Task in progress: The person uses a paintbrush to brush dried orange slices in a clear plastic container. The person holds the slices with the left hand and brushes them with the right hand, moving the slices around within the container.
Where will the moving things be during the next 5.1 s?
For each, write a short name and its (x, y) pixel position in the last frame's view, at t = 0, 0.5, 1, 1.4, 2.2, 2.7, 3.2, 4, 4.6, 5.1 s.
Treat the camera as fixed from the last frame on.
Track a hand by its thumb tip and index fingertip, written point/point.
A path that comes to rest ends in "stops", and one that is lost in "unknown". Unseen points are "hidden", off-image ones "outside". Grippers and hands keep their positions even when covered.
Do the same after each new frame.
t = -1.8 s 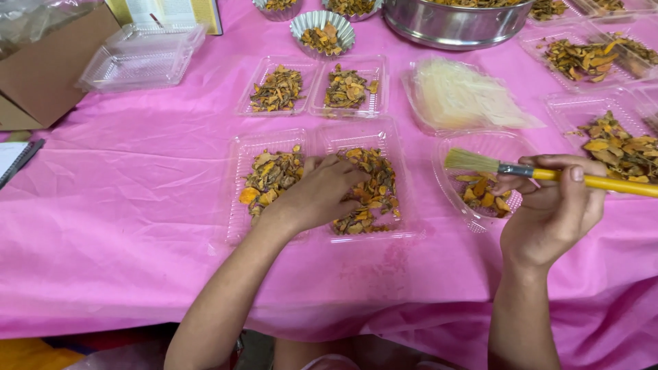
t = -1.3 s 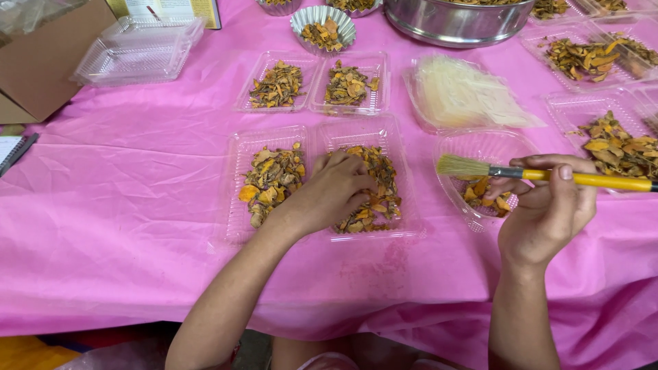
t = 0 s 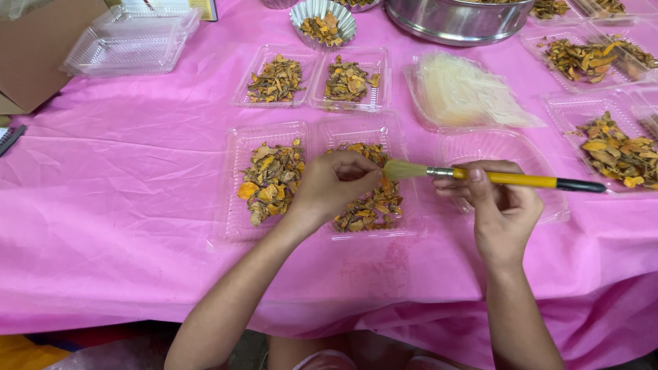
yellow-handled paintbrush: (491, 177) (483, 181) (475, 181) (480, 180) (484, 185) (483, 188) (485, 184) (489, 189) (484, 190) (484, 194)
right hand: (473, 169)/(467, 171) (462, 170)/(461, 171) (459, 174)/(461, 170) (468, 168)/(463, 166) (470, 177)/(460, 173) (471, 184)/(462, 177) (467, 171)/(463, 168) (475, 178)/(475, 172) (467, 183)/(461, 177) (471, 188)/(462, 180)

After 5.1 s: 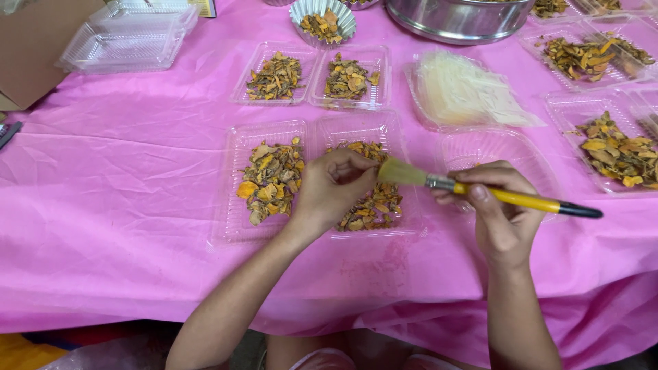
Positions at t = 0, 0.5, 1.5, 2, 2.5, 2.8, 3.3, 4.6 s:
yellow-handled paintbrush: (485, 192) (496, 181) (492, 186) (489, 186) (480, 188) (478, 191) (494, 197) (474, 182)
small dried orange slice: (386, 172) (390, 173) (387, 172) (384, 176) (372, 170) (364, 161) (381, 164) (378, 165)
left hand: (375, 172)/(377, 171) (385, 178)/(381, 179) (382, 177)/(377, 175) (379, 177)/(375, 176) (365, 173)/(351, 177) (360, 158)/(354, 162) (372, 172)/(373, 148) (365, 172)/(367, 160)
right hand: (473, 187)/(464, 178) (484, 172)/(475, 169) (479, 177)/(473, 172) (476, 181)/(464, 171) (462, 182)/(455, 175) (459, 184)/(454, 179) (491, 193)/(479, 182) (458, 172)/(455, 169)

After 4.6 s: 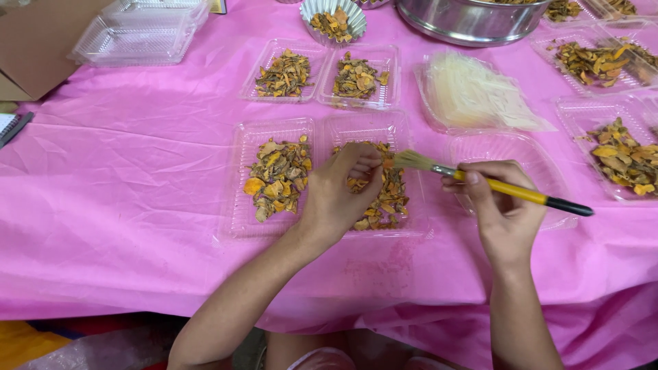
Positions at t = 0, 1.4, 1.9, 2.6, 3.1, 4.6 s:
yellow-handled paintbrush: (485, 183) (496, 187) (496, 184) (498, 194) (484, 191) (498, 183)
right hand: (470, 173)/(466, 169) (482, 177)/(472, 171) (479, 175)/(472, 171) (492, 189)/(478, 179) (465, 177)/(459, 186) (483, 174)/(475, 166)

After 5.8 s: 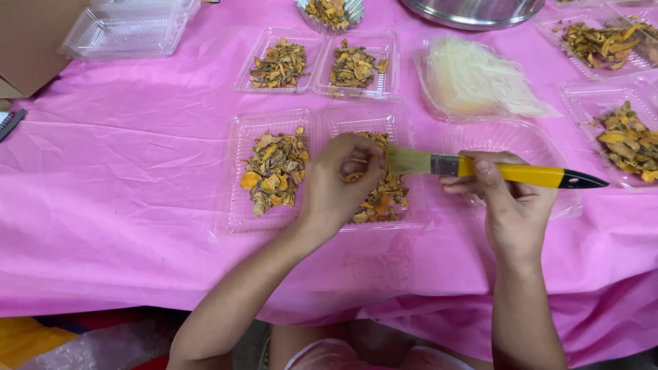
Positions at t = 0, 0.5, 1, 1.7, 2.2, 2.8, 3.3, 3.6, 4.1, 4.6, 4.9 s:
yellow-handled paintbrush: (493, 171) (510, 168) (506, 171) (508, 165) (507, 165) (507, 165) (493, 179) (502, 173) (521, 183) (532, 191) (536, 193)
small dried orange slice: hidden hidden hidden (397, 169) (404, 185) (406, 190) (395, 181) (393, 179) (396, 177) (395, 175) (398, 172)
left hand: (375, 162)/(379, 157) (379, 208)/(397, 213) (385, 186)/(391, 186) (392, 177)/(399, 168) (394, 189)/(392, 167) (396, 195)/(394, 165) (390, 185)/(388, 153) (390, 187)/(388, 153) (388, 181)/(386, 149) (386, 180)/(386, 149) (390, 175)/(390, 147)
right hand: (479, 160)/(468, 156) (499, 156)/(485, 153) (497, 159)/(481, 157) (506, 152)/(487, 158) (506, 152)/(492, 156) (506, 155)/(496, 155) (514, 169)/(497, 167) (496, 159)/(479, 158) (546, 164)/(530, 161) (563, 168)/(525, 175) (568, 170)/(530, 179)

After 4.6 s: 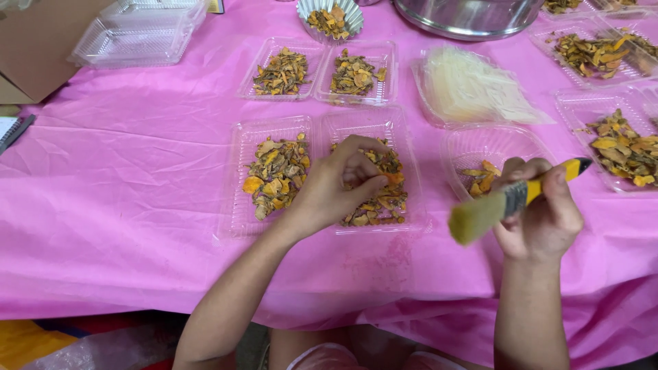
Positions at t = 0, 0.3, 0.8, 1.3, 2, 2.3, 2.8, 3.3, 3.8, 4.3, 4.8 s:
yellow-handled paintbrush: (527, 193) (531, 195) (567, 184) (523, 170) (510, 167) (494, 176) (485, 184) (490, 183) (480, 193) (494, 187) (496, 181)
small dried orange slice: (394, 178) (397, 175) (484, 159) stops
small dried orange slice: hidden hidden hidden hidden hidden (382, 157) (386, 166) (390, 167) stops
left hand: (386, 183)/(385, 153) (390, 178)/(389, 151) (473, 152)/(480, 149) (348, 164)/(364, 165) (357, 161)/(365, 159) (371, 162)/(383, 152) (384, 175)/(379, 166) (387, 175)/(386, 166) (383, 173)/(386, 166) (385, 175)/(386, 166) (388, 178)/(388, 167)
right hand: (557, 171)/(520, 178) (561, 173)/(525, 182) (603, 157)/(562, 170) (544, 155)/(525, 155) (511, 152)/(495, 157) (488, 161)/(474, 163) (471, 172)/(462, 167) (474, 168)/(469, 164) (460, 180)/(449, 174) (482, 176)/(473, 171) (483, 166)/(476, 160)

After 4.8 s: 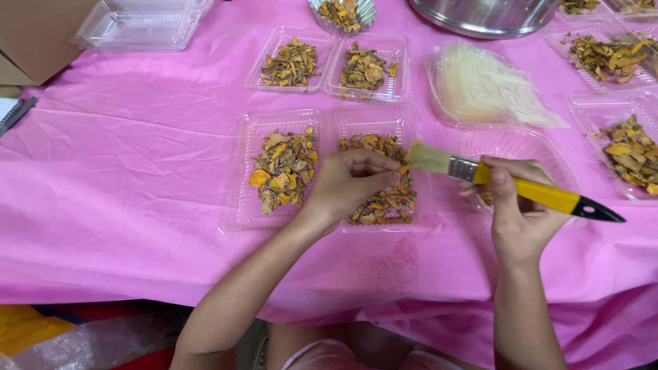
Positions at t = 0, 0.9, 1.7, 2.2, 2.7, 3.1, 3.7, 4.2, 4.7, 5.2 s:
yellow-handled paintbrush: (510, 185) (497, 199) (512, 189) (519, 187) (511, 197) (519, 187) (528, 191) (523, 198) (508, 201) (504, 203)
left hand: (398, 177)/(398, 167) (386, 170)/(395, 161) (399, 172)/(401, 169) (397, 171)/(400, 170) (394, 174)/(398, 169) (401, 179)/(402, 176) (396, 170)/(398, 167) (394, 171)/(394, 162) (395, 172)/(398, 161) (396, 169)/(403, 152)
right hand: (497, 170)/(490, 163) (478, 194)/(468, 183) (509, 184)/(502, 178) (520, 177)/(511, 172) (500, 181)/(492, 195) (521, 176)/(506, 172) (525, 170)/(498, 175) (515, 186)/(503, 181) (498, 186)/(490, 189) (491, 191)/(486, 185)

